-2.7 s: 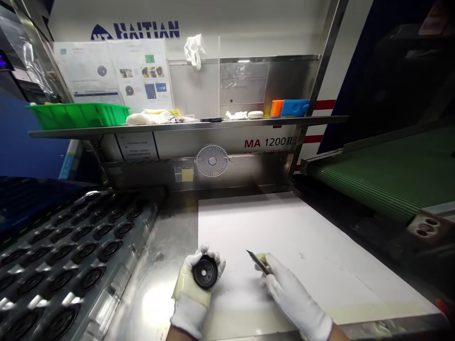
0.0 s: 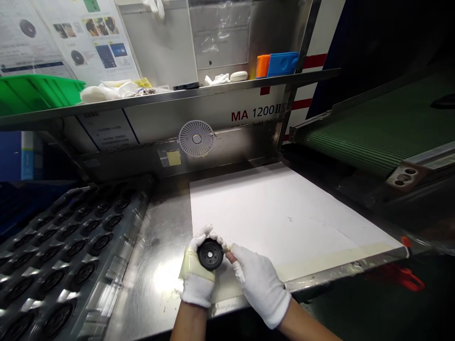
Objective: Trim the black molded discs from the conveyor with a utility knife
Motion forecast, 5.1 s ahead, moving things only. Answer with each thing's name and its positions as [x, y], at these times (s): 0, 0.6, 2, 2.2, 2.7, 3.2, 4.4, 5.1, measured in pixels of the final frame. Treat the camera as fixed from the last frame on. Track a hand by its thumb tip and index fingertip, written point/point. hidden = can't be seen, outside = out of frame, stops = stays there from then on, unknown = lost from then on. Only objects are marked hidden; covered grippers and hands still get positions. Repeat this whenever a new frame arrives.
black molded disc: [210, 254] [211, 253] [213, 255] [213, 256] [212, 254] [213, 255] [222, 249] [220, 251]
utility knife: [229, 251] [225, 259] [225, 263] [229, 257] [228, 257] [227, 261] [237, 253] [231, 262]
left hand: [207, 235]/[208, 229] [208, 231]/[205, 231] [207, 236]/[206, 232] [209, 238]/[208, 231] [207, 233]/[205, 233] [208, 238]/[210, 229] [216, 230]/[216, 228] [212, 230]/[211, 232]
right hand: [230, 256]/[230, 264] [228, 263]/[226, 270] [229, 264]/[227, 273] [231, 263]/[228, 270] [230, 264]/[226, 271] [231, 263]/[227, 267] [238, 256]/[237, 262] [235, 261]/[235, 271]

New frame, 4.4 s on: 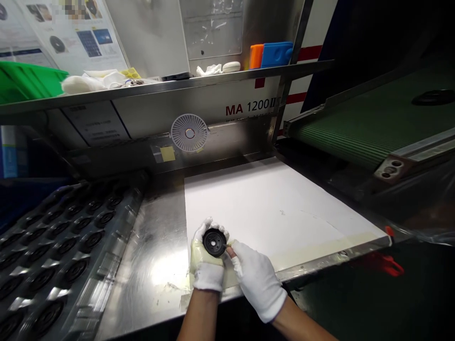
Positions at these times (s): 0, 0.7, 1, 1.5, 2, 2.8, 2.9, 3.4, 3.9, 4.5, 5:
black molded disc: [214, 242] [212, 244] [211, 244] [210, 246] [208, 246] [213, 255] [217, 255] [221, 273] [216, 280] [228, 284] [229, 258]
utility knife: [229, 246] [223, 255] [223, 252] [220, 260] [235, 250] [260, 235] [259, 235] [240, 248] [244, 269] [246, 267] [281, 242]
left hand: [208, 224]/[208, 222] [204, 225]/[203, 227] [204, 225]/[203, 227] [205, 229]/[205, 226] [201, 232]/[203, 225] [203, 235]/[218, 232] [205, 240]/[218, 233] [211, 246]/[237, 257] [208, 246]/[235, 266] [218, 244]/[242, 275] [214, 229]/[244, 238]
right hand: [230, 249]/[229, 255] [227, 254]/[227, 263] [225, 255]/[225, 264] [226, 259]/[227, 270] [236, 250]/[239, 263] [257, 237]/[253, 244] [256, 236]/[250, 240] [243, 246]/[240, 251] [249, 264]/[245, 269] [251, 275]/[245, 270] [278, 241]/[282, 253]

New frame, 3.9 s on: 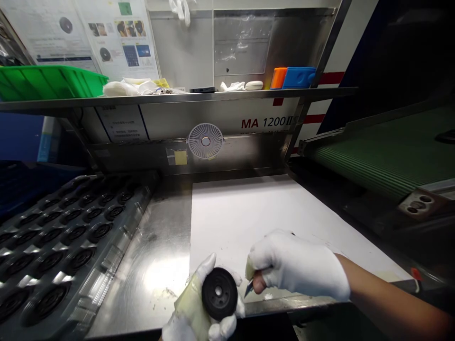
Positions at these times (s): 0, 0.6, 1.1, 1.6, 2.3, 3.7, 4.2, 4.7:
black molded disc: [219, 293] [232, 299] [235, 270] [231, 253] [220, 259] [214, 257] [215, 257] [216, 263]
utility knife: [251, 286] [253, 285] [293, 264] [269, 267] [237, 271] [245, 271] [277, 255] [282, 273]
left hand: [214, 255]/[240, 281] [224, 255]/[248, 293] [222, 239]/[252, 253] [225, 236]/[230, 237] [216, 237]/[215, 235] [204, 238]/[207, 233] [203, 236]/[209, 229] [205, 240]/[211, 232]
right hand: [257, 282]/[252, 286] [258, 294]/[252, 287] [289, 263]/[292, 277] unknown

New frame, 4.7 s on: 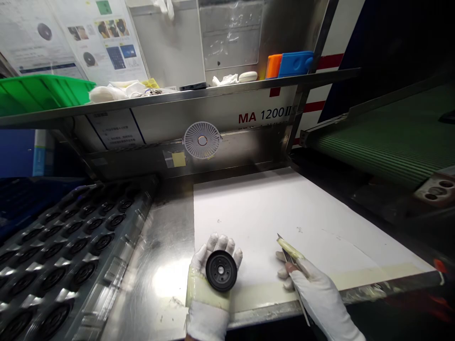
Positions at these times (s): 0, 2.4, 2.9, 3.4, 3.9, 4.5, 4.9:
black molded disc: [221, 271] hidden [170, 243] stops
utility knife: [293, 275] hidden [267, 251] [241, 280] [242, 289] [234, 292] [237, 291]
black molded disc: hidden hidden [238, 285] [222, 286] [222, 284] [222, 279] [221, 285]

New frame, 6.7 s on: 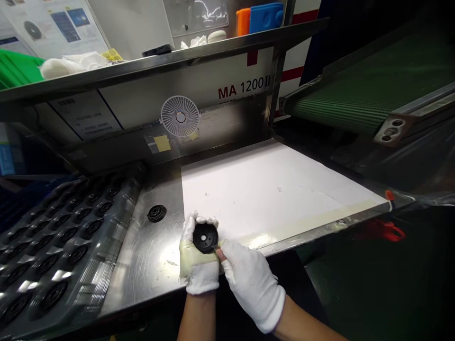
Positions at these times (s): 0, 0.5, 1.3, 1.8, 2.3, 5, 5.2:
black molded disc: [205, 238] [205, 240] [206, 240] [208, 239] [208, 239] [212, 252] [216, 253]
left hand: [196, 218]/[195, 216] [196, 221]/[196, 217] [198, 223]/[196, 212] [199, 220]/[200, 216] [199, 222]/[198, 216] [203, 228]/[205, 226] [203, 228]/[208, 223]

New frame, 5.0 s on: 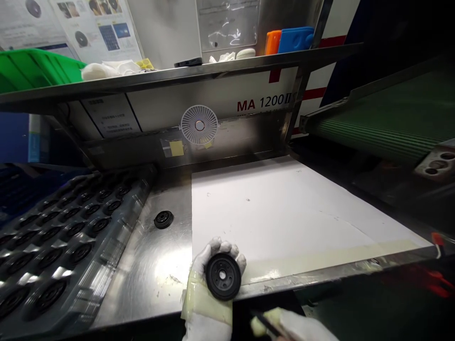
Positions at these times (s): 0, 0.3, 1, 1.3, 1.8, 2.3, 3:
utility knife: hidden hidden hidden [363, 303] [311, 279] [304, 282] [316, 308]
black molded disc: [223, 277] [227, 278] [233, 283] [241, 312] [245, 333] outside outside
left hand: [214, 245]/[217, 243] [214, 246]/[220, 241] [224, 258]/[237, 258] [230, 273]/[254, 279] [232, 280]/[267, 318] [237, 291]/[267, 326] [278, 332]/[286, 319]

